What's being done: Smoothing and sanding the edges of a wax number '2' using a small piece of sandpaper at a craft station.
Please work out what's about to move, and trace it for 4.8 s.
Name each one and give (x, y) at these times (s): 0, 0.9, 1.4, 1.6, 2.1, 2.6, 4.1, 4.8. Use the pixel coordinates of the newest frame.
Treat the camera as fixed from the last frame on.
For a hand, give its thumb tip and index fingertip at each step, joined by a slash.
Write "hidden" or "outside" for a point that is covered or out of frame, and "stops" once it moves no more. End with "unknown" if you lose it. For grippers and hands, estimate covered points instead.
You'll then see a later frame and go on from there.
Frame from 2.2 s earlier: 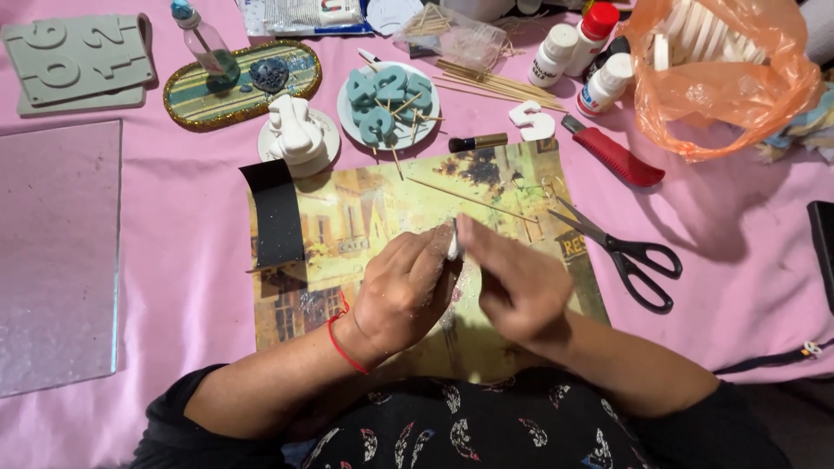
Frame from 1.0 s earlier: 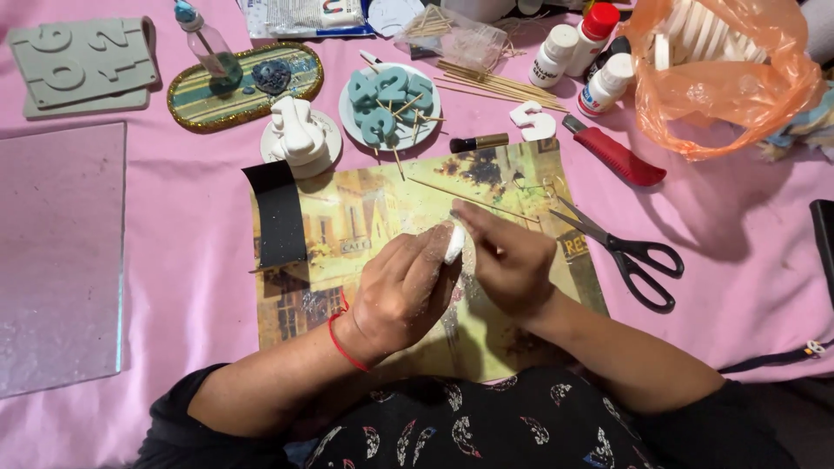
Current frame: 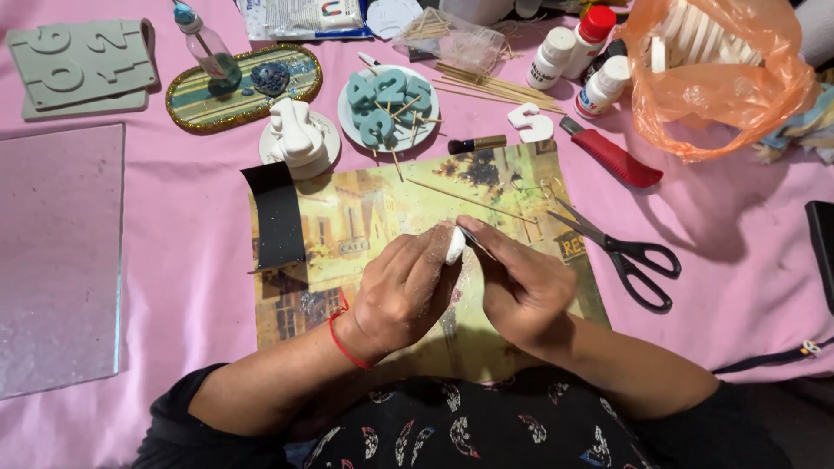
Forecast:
white wax number 2: (455, 246) (452, 243) (446, 226) (447, 218) (456, 224) (453, 237) (462, 248) (458, 242)
small piece of sandpaper: (470, 240) (462, 229) (501, 190) (495, 185) (504, 177) (493, 191) (476, 227) (473, 219)
left hand: (455, 246)/(461, 225) (448, 245)/(453, 226) (451, 220)/(458, 211) (450, 236)/(448, 209) (466, 249)/(454, 216) (472, 245)/(463, 221) (459, 258)/(462, 249) (455, 253)/(457, 242)
right hand: (478, 251)/(473, 233) (462, 248)/(457, 224) (511, 183)/(519, 181) (499, 198)/(493, 183) (482, 214)/(496, 188) (481, 233)/(492, 207) (504, 260)/(476, 230) (498, 238)/(473, 219)

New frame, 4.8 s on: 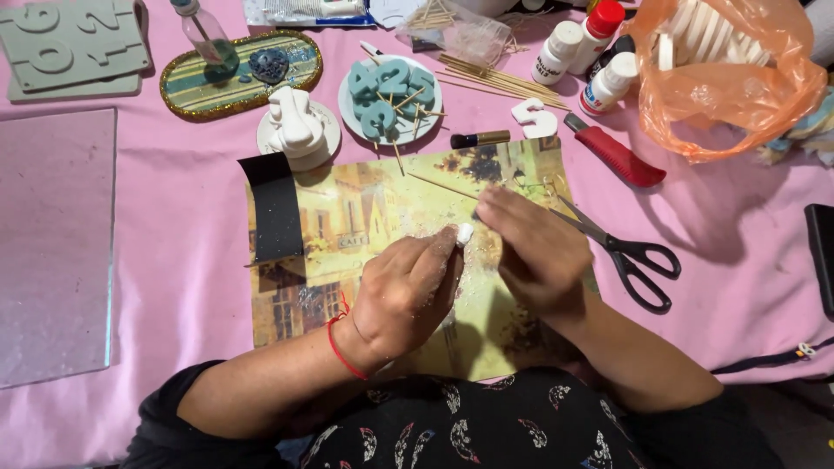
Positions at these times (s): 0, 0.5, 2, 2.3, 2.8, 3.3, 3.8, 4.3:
small piece of sandpaper: (477, 212) (473, 213) (492, 191) (478, 213) (474, 216) (476, 215) (487, 200) (472, 217)
right hand: (502, 232)/(478, 213) (503, 213)/(470, 210) (513, 207)/(492, 197) (499, 230)/(475, 221) (498, 232)/(475, 221) (482, 212)/(463, 213) (501, 215)/(490, 200) (501, 259)/(478, 230)

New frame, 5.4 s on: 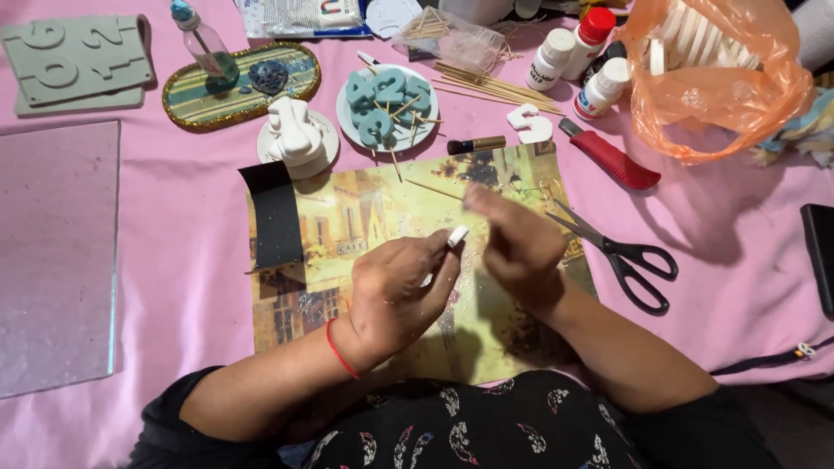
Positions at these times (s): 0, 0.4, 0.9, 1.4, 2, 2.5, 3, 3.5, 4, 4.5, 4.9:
white wax number 2: (453, 240) (439, 254) (443, 261) (448, 261) (443, 266) (450, 278) (445, 274) (445, 271) (443, 256) (448, 264) (449, 253)
small piece of sandpaper: (469, 205) (487, 212) (474, 221) (492, 201) (505, 216) (485, 259) (490, 262) (492, 241) (496, 209) (500, 270) (508, 223)
left hand: (456, 250)/(452, 238) (471, 259)/(459, 254) (475, 260)/(466, 260) (481, 267)/(472, 258) (469, 260)/(465, 263) (475, 272)/(473, 274) (469, 262)/(468, 269) (469, 259)/(469, 265) (464, 234)/(461, 237) (451, 221)/(466, 233) (455, 214)/(464, 236)
right hand: (495, 213)/(473, 205) (501, 227)/(483, 221) (489, 251)/(477, 236) (507, 200)/(494, 191) (528, 217)/(508, 222) (501, 282)/(492, 265) (505, 285)/(494, 278) (500, 269)/(489, 253) (515, 204)/(506, 199) (520, 277)/(505, 264) (522, 223)/(521, 223)

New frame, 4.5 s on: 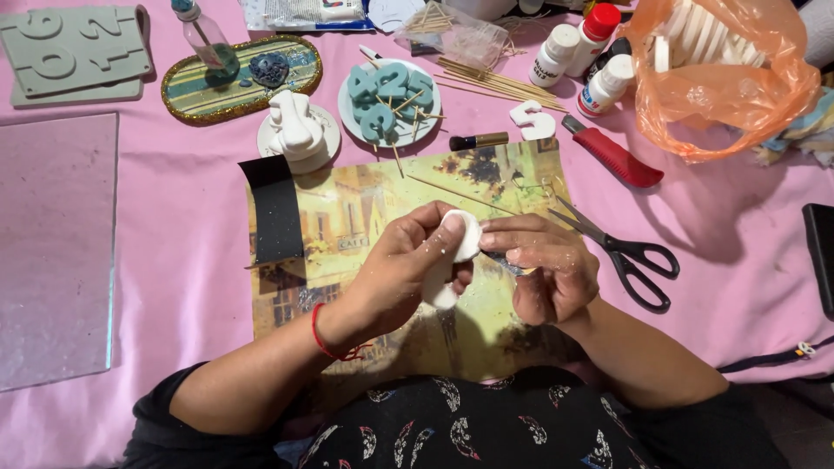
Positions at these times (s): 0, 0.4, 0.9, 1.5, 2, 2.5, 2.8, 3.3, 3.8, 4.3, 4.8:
white wax number 2: (452, 255) (453, 245) (433, 228) (444, 243) (444, 247) (440, 251) (445, 248) (443, 247) (442, 250) (433, 241) (434, 240)
small piece of sandpaper: (506, 262) (514, 215) (507, 193) (461, 203) (456, 206) (449, 217) (458, 212) (458, 211) (449, 219) (438, 224) (441, 228)
left hand: (456, 212)/(471, 225) (460, 205)/(468, 228) (434, 181)/(448, 202) (438, 198)/(444, 255) (432, 204)/(443, 260) (438, 203)/(445, 256) (435, 203)/(444, 255) (435, 204)/(442, 255) (442, 210)/(448, 256) (419, 195)/(440, 233) (418, 192)/(438, 226)
right hand: (526, 268)/(510, 256) (528, 215)/(527, 214) (515, 186)/(506, 187) (488, 229)/(459, 213) (470, 230)/(453, 215) (472, 260)/(443, 249) (472, 242)/(451, 226) (469, 241)/(449, 231) (474, 259)/(440, 244) (454, 261)/(429, 256) (459, 267)/(432, 259)

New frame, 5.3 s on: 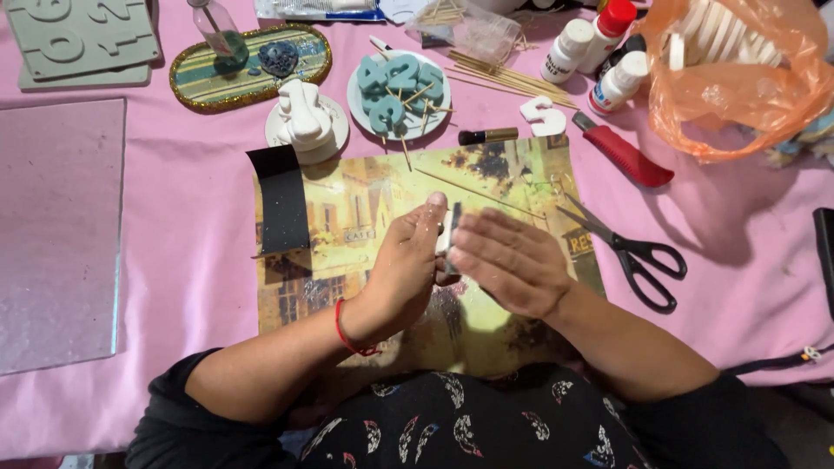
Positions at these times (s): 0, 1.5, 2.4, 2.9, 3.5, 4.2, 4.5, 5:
white wax number 2: (444, 236) (459, 218) (467, 236) (469, 235) (458, 220) (445, 217) (453, 221) (459, 222)
small piece of sandpaper: (453, 234) (510, 182) (477, 219) (479, 205) (490, 188) (482, 203) (480, 199) (516, 169)
left hand: (433, 189)/(451, 236) (478, 233)/(458, 213) (471, 235)/(481, 210) (460, 241)/(465, 221) (479, 230)/(474, 220) (466, 221)/(454, 229) (463, 231)/(453, 235) (465, 234)/(472, 212)
right hand: (468, 272)/(447, 258) (517, 167)/(510, 163) (494, 249)/(477, 236) (482, 244)/(478, 219) (493, 179)/(489, 172) (488, 198)/(482, 180) (485, 201)/(471, 211) (524, 171)/(511, 156)

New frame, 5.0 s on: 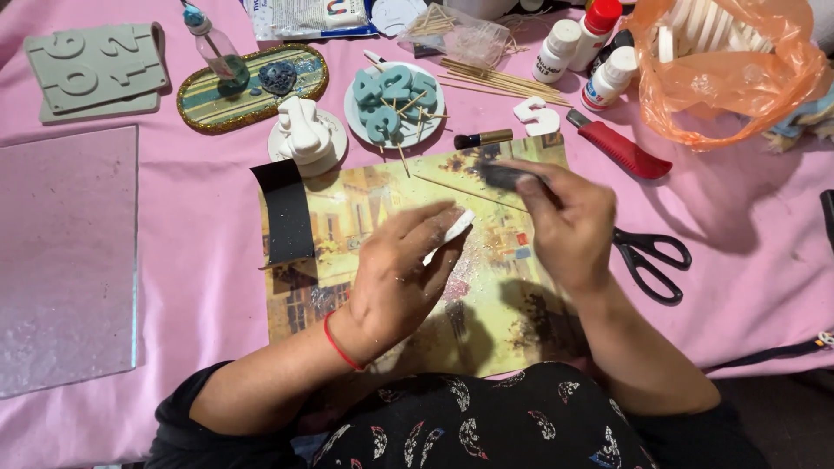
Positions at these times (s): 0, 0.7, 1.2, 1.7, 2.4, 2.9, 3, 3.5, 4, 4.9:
white wax number 2: (451, 232) (449, 242) (440, 254) (450, 242) (450, 235) (446, 229) (450, 226) (471, 226) (467, 223) (465, 233)
small piece of sandpaper: (506, 177) (469, 215) (450, 225) (484, 210) (480, 202) (468, 219) (481, 220) (486, 194) (491, 191) (481, 262)
left hand: (457, 243)/(463, 221) (469, 250)/(447, 268) (456, 251)/(446, 266) (461, 242)/(459, 243) (468, 239)/(469, 231) (463, 233)/(464, 224) (463, 227)/(466, 219) (468, 221)/(476, 243) (470, 216)/(479, 225) (469, 226)/(463, 248)
right hand: (513, 178)/(500, 165) (494, 224)/(462, 213) (470, 255)/(440, 236) (504, 221)/(478, 207) (494, 250)/(484, 212) (472, 237)/(462, 216) (497, 241)/(484, 224) (518, 214)/(497, 195) (499, 232)/(489, 197) (508, 301)/(479, 271)

